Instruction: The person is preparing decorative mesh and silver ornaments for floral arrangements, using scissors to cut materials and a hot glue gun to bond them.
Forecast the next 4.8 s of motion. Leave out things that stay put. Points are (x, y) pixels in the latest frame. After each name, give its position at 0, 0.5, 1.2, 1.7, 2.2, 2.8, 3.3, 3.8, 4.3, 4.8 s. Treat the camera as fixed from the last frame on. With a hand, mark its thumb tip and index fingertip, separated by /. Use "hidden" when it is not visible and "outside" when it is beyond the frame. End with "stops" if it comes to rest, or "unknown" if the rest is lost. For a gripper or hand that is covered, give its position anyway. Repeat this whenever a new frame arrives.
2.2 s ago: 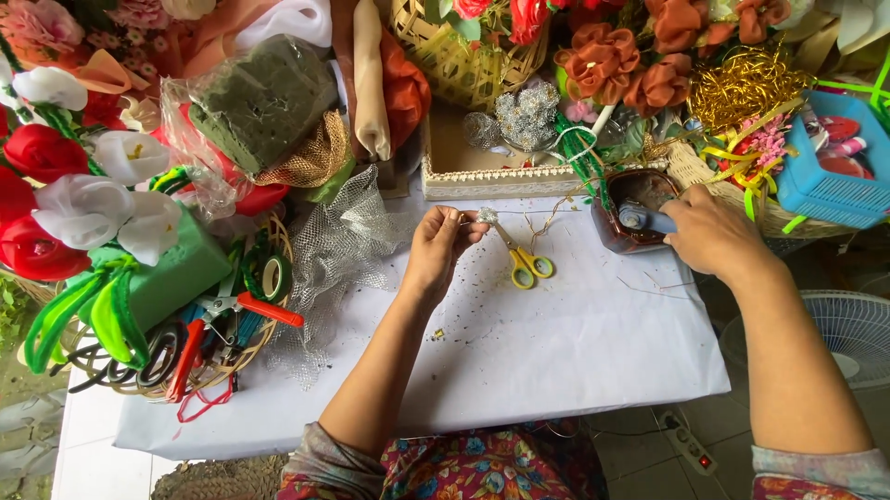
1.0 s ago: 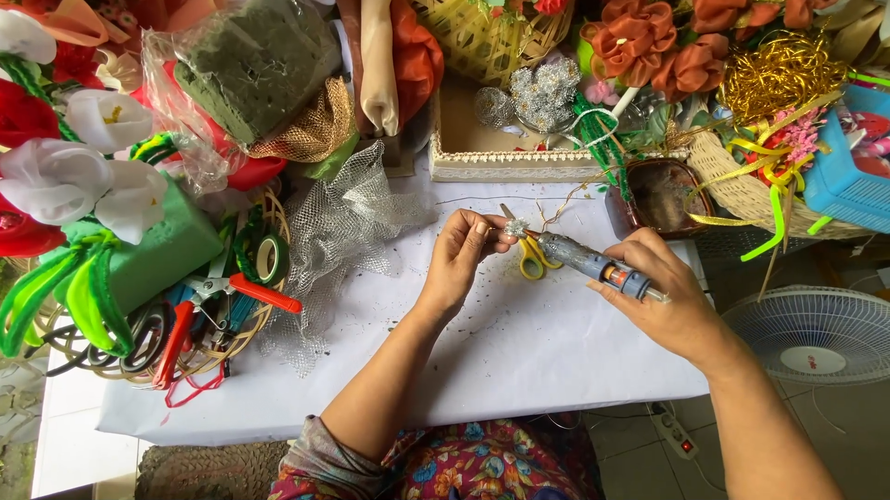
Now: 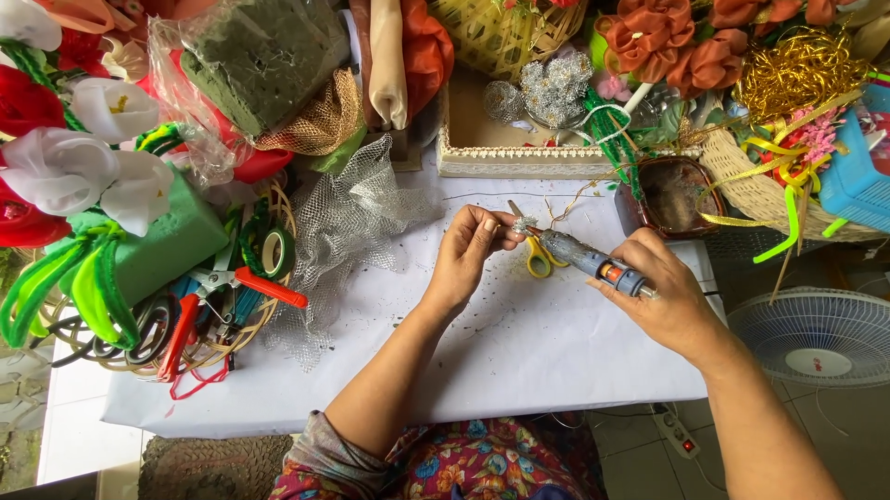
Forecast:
blue hot glue gun: (594, 262) (592, 264) (600, 269) (705, 224) (682, 217) (695, 222) stops
small silver mesh flower: (524, 226) (525, 228) (520, 226) (518, 223) (515, 221) (511, 222) (505, 217) (509, 221) stops
right hand: (594, 285)/(612, 266) (592, 286)/(612, 270) (601, 291)/(618, 272) (696, 249)/(717, 247) (677, 227)/(702, 205) (517, 238)/(516, 207) (507, 216)/(505, 204) (505, 226)/(514, 212) stops

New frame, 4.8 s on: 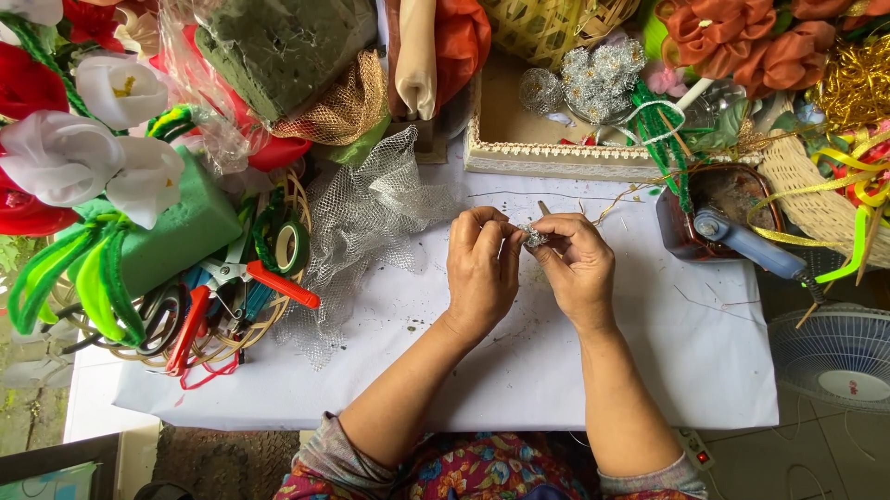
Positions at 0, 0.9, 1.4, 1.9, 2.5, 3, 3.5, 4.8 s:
small silver mesh flower: (534, 239) (540, 231) (538, 234) (541, 230) (529, 226) (534, 229) (590, 162) hidden
left hand: (520, 230)/(511, 241) (527, 231)/(527, 218) (521, 223)/(529, 221) (537, 235)/(539, 220) (519, 217)/(521, 220) (529, 233)/(526, 226) (492, 211)/(499, 203) (468, 200)/(472, 191)
right hand: (531, 238)/(540, 228) (535, 241)/(544, 226) (532, 243)/(540, 228) (543, 237)/(545, 224) (547, 236)/(555, 216) (540, 238)/(543, 225) (598, 172)/(605, 162) (597, 232)/(576, 216)

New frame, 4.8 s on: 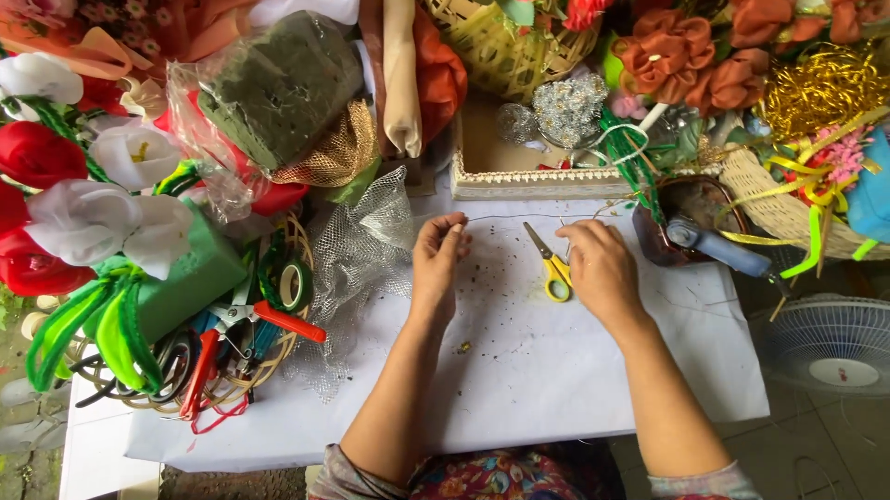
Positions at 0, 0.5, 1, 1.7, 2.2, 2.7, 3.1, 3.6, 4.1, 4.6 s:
yellow-handled scissors: (553, 267) (548, 259) (594, 241) (603, 255) stops
silver mesh fabric: (359, 260) (353, 256) (342, 262) (333, 261) (369, 260) (520, 255) (518, 253) (317, 78) (352, 92) (358, 86)
left hand: (458, 227)/(461, 218) (440, 214)/(432, 197) (403, 208)/(397, 193) (416, 219)/(386, 198) (420, 243)/(428, 224) (499, 287)/(514, 263) (495, 289)/(474, 240) (327, 165)/(301, 127) (373, 135)/(371, 147) (365, 123)/(339, 105)
right hand: (579, 246)/(559, 233) (535, 282)/(538, 255) (584, 264)/(583, 244) (530, 241)/(523, 230) (529, 243)/(524, 236) (509, 275)/(515, 292) (516, 271)/(513, 266) (509, 275)/(493, 256) stops

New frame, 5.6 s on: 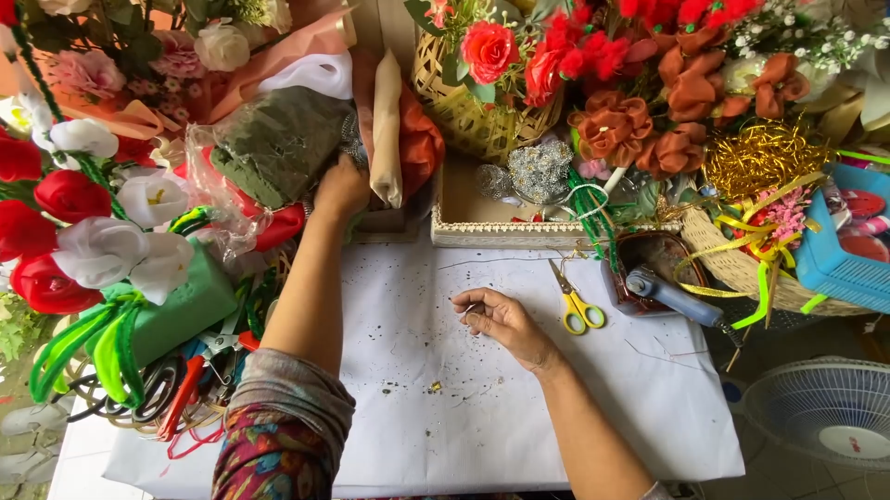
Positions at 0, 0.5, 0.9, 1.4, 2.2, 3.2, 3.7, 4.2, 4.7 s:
yellow-handled scissors: (576, 303) (576, 303) (576, 303) (576, 303) (576, 303) (566, 294) (556, 308) stops
silver mesh fabric: (353, 143) (348, 143) (331, 181) stops
left hand: (362, 170)/(353, 172) (372, 183)/(355, 152) (433, 262)/(417, 224) (400, 275)/(390, 249) (448, 297)/(442, 275) (432, 291)/(428, 266) (430, 291)/(424, 266) stops
right hand: (466, 318)/(456, 300) (465, 318)/(456, 301) (467, 321)/(457, 304) (497, 301)/(487, 284) (483, 291)/(496, 267) (579, 299)/(578, 290) (576, 308)/(574, 291) (585, 303)/(580, 285) (563, 298)/(559, 280)

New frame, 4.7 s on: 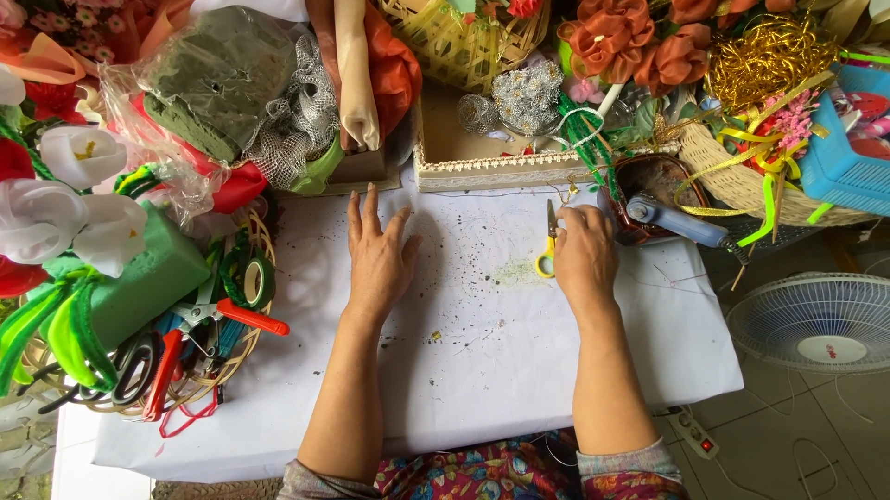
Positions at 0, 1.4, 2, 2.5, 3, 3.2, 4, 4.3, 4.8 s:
left hand: (415, 238)/(407, 212) (418, 240)/(411, 214) (414, 232)/(392, 186) (393, 220)/(375, 196) (399, 223)/(388, 203) (398, 223)/(388, 202) (398, 222)/(390, 205) (399, 224)/(389, 204) (385, 220)/(378, 201)
right hand: (562, 234)/(557, 215) (563, 165)/(571, 131) (492, 232)/(494, 214) (474, 252)/(472, 236) (477, 247)/(474, 229) (488, 230)/(484, 213) (516, 126)/(524, 110) (513, 138)/(522, 111) (525, 225)/(530, 212)

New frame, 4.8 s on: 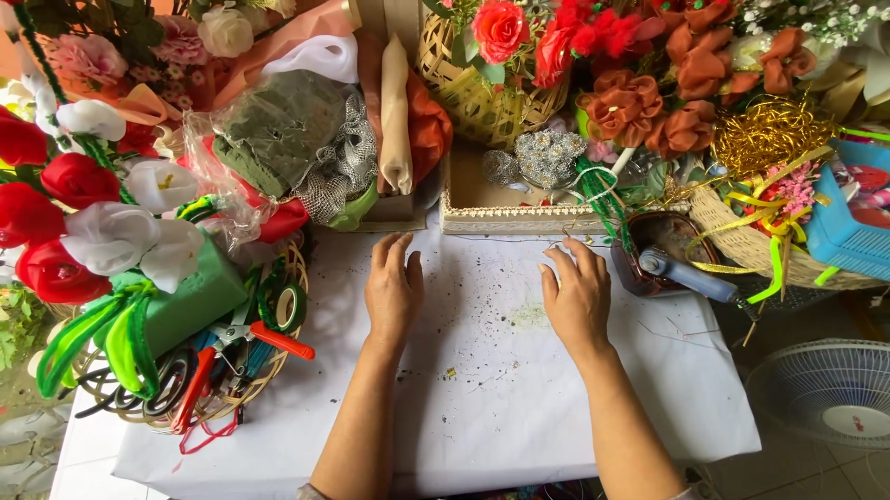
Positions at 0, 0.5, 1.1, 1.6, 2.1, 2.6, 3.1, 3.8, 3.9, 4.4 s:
yellow-handled scissors: (566, 283) (560, 277) (595, 308) (595, 308) (575, 300) (584, 288) stops
left hand: (414, 255)/(409, 237) (416, 251)/(402, 240) (435, 301)/(453, 245) (535, 423)/(539, 341) (417, 414)/(409, 381) (335, 422)/(319, 398) (416, 415)/(403, 374) (399, 375)/(384, 345) (394, 374)/(379, 345) (383, 380)/(379, 360)
right hand: (544, 267)/(549, 255) (552, 281)/(557, 273) (474, 318)/(486, 255) (527, 316)/(446, 295) (560, 331)/(566, 308) (547, 331)/(572, 298) (502, 341)/(522, 297) (438, 347)/(437, 301) (468, 335)/(465, 299) (535, 369)/(542, 334)

